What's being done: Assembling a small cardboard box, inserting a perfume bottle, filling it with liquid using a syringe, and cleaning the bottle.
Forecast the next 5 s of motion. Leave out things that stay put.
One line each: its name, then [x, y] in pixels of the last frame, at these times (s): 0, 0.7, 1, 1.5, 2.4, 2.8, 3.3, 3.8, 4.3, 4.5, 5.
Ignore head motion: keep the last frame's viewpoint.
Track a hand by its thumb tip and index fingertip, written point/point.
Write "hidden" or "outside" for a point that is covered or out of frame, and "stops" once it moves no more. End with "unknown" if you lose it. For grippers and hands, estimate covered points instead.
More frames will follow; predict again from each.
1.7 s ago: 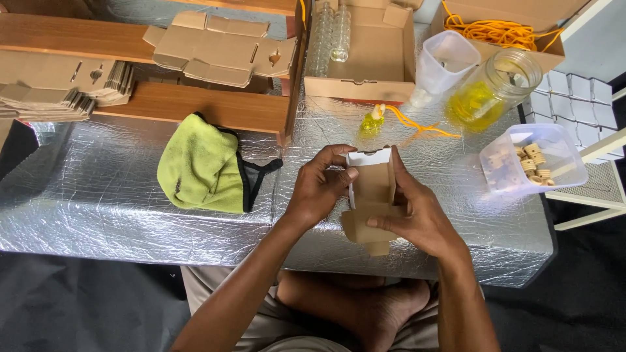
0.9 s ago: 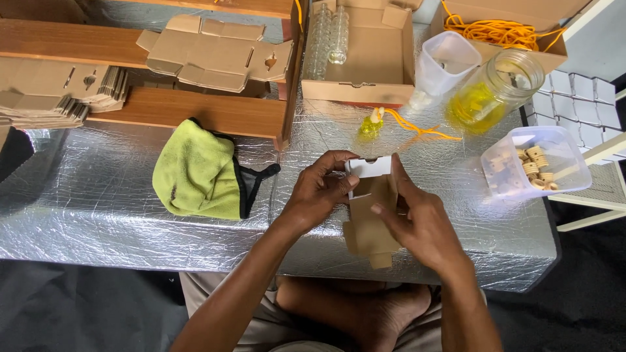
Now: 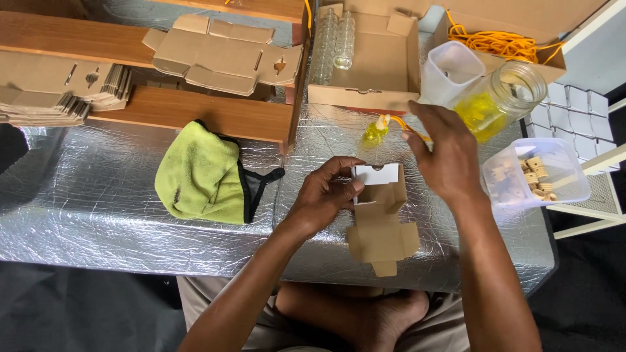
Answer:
yellow perfume bottle with orange cord: [376, 132] [380, 175] [362, 179] [360, 177] [364, 187] stops
left hand: [359, 184]/[360, 166] [356, 181]/[355, 164] [357, 180]/[354, 161] [354, 180]/[346, 161] [360, 182]/[355, 164] [355, 174]/[350, 161] [360, 180]/[354, 164] [358, 179]/[354, 167] [358, 176]/[354, 166] [355, 178]/[354, 165] [373, 219]/[362, 161]
right hand: [403, 133]/[410, 103] [388, 174]/[389, 165] [372, 173]/[375, 163] [393, 178]/[398, 150] [369, 173]/[361, 173] [367, 173]/[351, 175] [370, 187]/[359, 157] [368, 173]/[357, 181] [402, 205]/[390, 183] [388, 197]/[387, 181] [384, 194]/[384, 177]

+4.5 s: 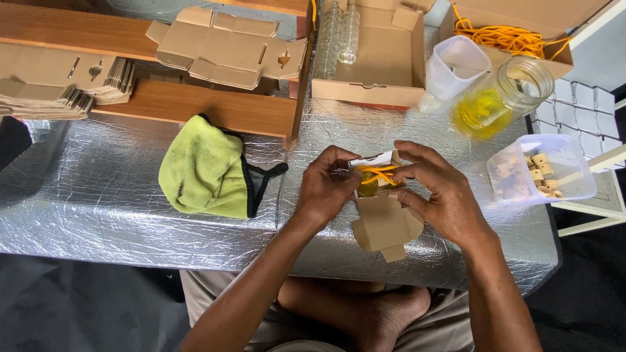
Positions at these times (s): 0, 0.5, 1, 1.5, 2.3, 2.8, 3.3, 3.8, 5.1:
small white and brown cardboard box: [379, 193] [379, 195] [380, 197] [378, 198] [371, 205] [375, 189] [379, 186] stops
yellow perfume bottle with orange cord: [370, 183] [370, 183] [368, 184] [365, 184] [362, 184] [360, 173] [361, 177] [369, 188] [378, 190]
left hand: [359, 173]/[358, 160] [377, 214]/[367, 156] [365, 208]/[371, 161] [368, 205]/[371, 160] [370, 207]/[373, 165] [374, 190]/[364, 154] [376, 202]/[357, 151] [360, 180]/[364, 161] [362, 185]/[376, 165]
right hand: [393, 192]/[392, 176] [389, 189]/[389, 172] [387, 191]/[380, 169] [387, 193]/[383, 169] [369, 183]/[362, 182] [423, 254]/[430, 191] [369, 220]/[430, 168] [358, 221]/[427, 156] [366, 214]/[415, 144]

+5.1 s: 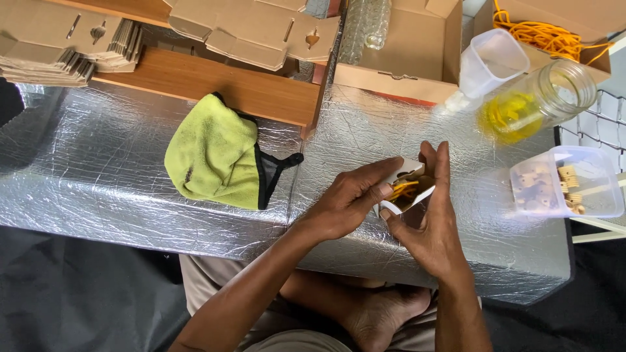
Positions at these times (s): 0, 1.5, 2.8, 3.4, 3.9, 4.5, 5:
small white and brown cardboard box: [405, 191] [399, 122] [408, 125] [404, 121] [402, 123] [403, 128] [405, 129]
yellow perfume bottle with orange cord: [402, 191] hidden [402, 137] [398, 134] [398, 136] hidden hidden
left hand: [386, 185]/[402, 164] [400, 133]/[414, 99] [412, 148]/[407, 93] [412, 142]/[416, 90] [413, 142]/[410, 91] [411, 153]/[412, 96] [411, 153]/[414, 95]
right hand: [386, 215]/[449, 145] [392, 143]/[409, 95] [396, 151]/[403, 105] [406, 143]/[406, 121] [408, 146]/[405, 121] [428, 130]/[413, 128] [427, 132]/[425, 128]

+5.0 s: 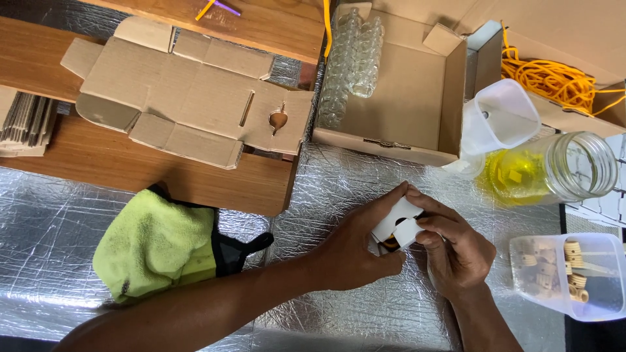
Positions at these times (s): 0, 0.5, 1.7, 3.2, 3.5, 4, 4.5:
small white and brown cardboard box: [397, 224] [399, 226] [409, 251] outside [593, 248] [555, 219] [557, 222]
left hand: [403, 257]/[409, 182] [403, 254]/[410, 186] [405, 226]/[405, 210] [475, 332]/[486, 325] [475, 324]/[479, 312] [471, 322]/[479, 308] [477, 330]/[488, 338]
right hand: [423, 234]/[422, 225] [418, 235]/[415, 228] [379, 260]/[403, 209] outside [601, 251]/[599, 251] [560, 220]/[557, 231] [603, 247]/[589, 257]

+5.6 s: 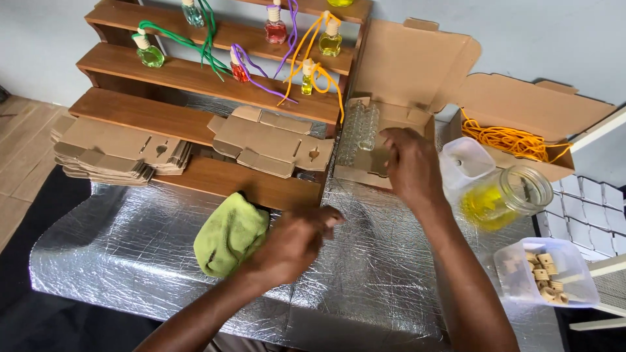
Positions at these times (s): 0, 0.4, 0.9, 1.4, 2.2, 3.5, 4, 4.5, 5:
green cloth with black trim: [231, 236] [231, 236] [244, 241] [303, 280] [372, 237] [376, 257] [376, 254] [378, 259] [376, 253]
small empty clear glass bottle: [366, 144] [367, 145] [369, 144] [403, 143] [396, 195] hidden [390, 199] stops
left hand: [324, 232]/[342, 225] [361, 205]/[368, 191] [262, 261]/[259, 253] [291, 271]/[292, 259] [379, 178]/[386, 193] [381, 195]/[370, 211] [380, 187]/[374, 208] [385, 197]/[376, 215] [378, 192]/[372, 209]
right hand: [397, 146]/[382, 134] [375, 145]/[372, 132] [368, 148]/[377, 140] [401, 149]/[416, 150] [407, 196]/[398, 176] [395, 209]/[386, 212] [392, 208]/[391, 187] [398, 194]/[398, 221] [399, 212]/[389, 194]

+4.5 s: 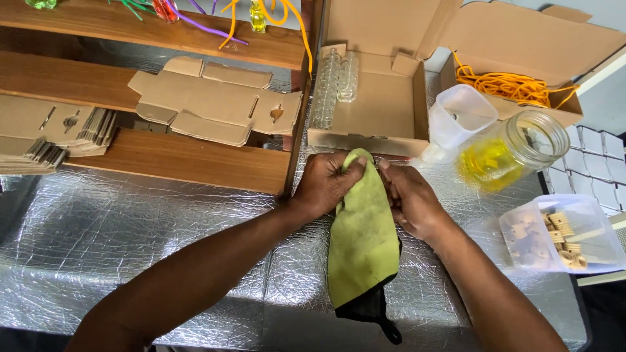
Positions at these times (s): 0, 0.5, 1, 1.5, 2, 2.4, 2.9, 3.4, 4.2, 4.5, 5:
green cloth with black trim: [363, 238] [360, 231] [360, 227] [363, 229] [360, 227] stops
left hand: [366, 161]/[356, 185] [358, 157]/[352, 178] [357, 151]/[350, 175] [361, 155]/[355, 179] [355, 152]/[350, 176] [353, 147]/[351, 170] [360, 155]/[351, 178] [361, 155]/[354, 180] [360, 158]/[353, 181] [353, 149]/[350, 175] [355, 150]/[351, 176]
right hand: [382, 157]/[384, 190] [384, 178]/[371, 158] [382, 186]/[370, 142] [386, 163]/[378, 177] [375, 173]/[369, 177] [381, 176]/[373, 142] [388, 155]/[385, 191] [387, 168]/[381, 193] [386, 160]/[377, 194] [378, 175]/[372, 144] [384, 165]/[368, 168]

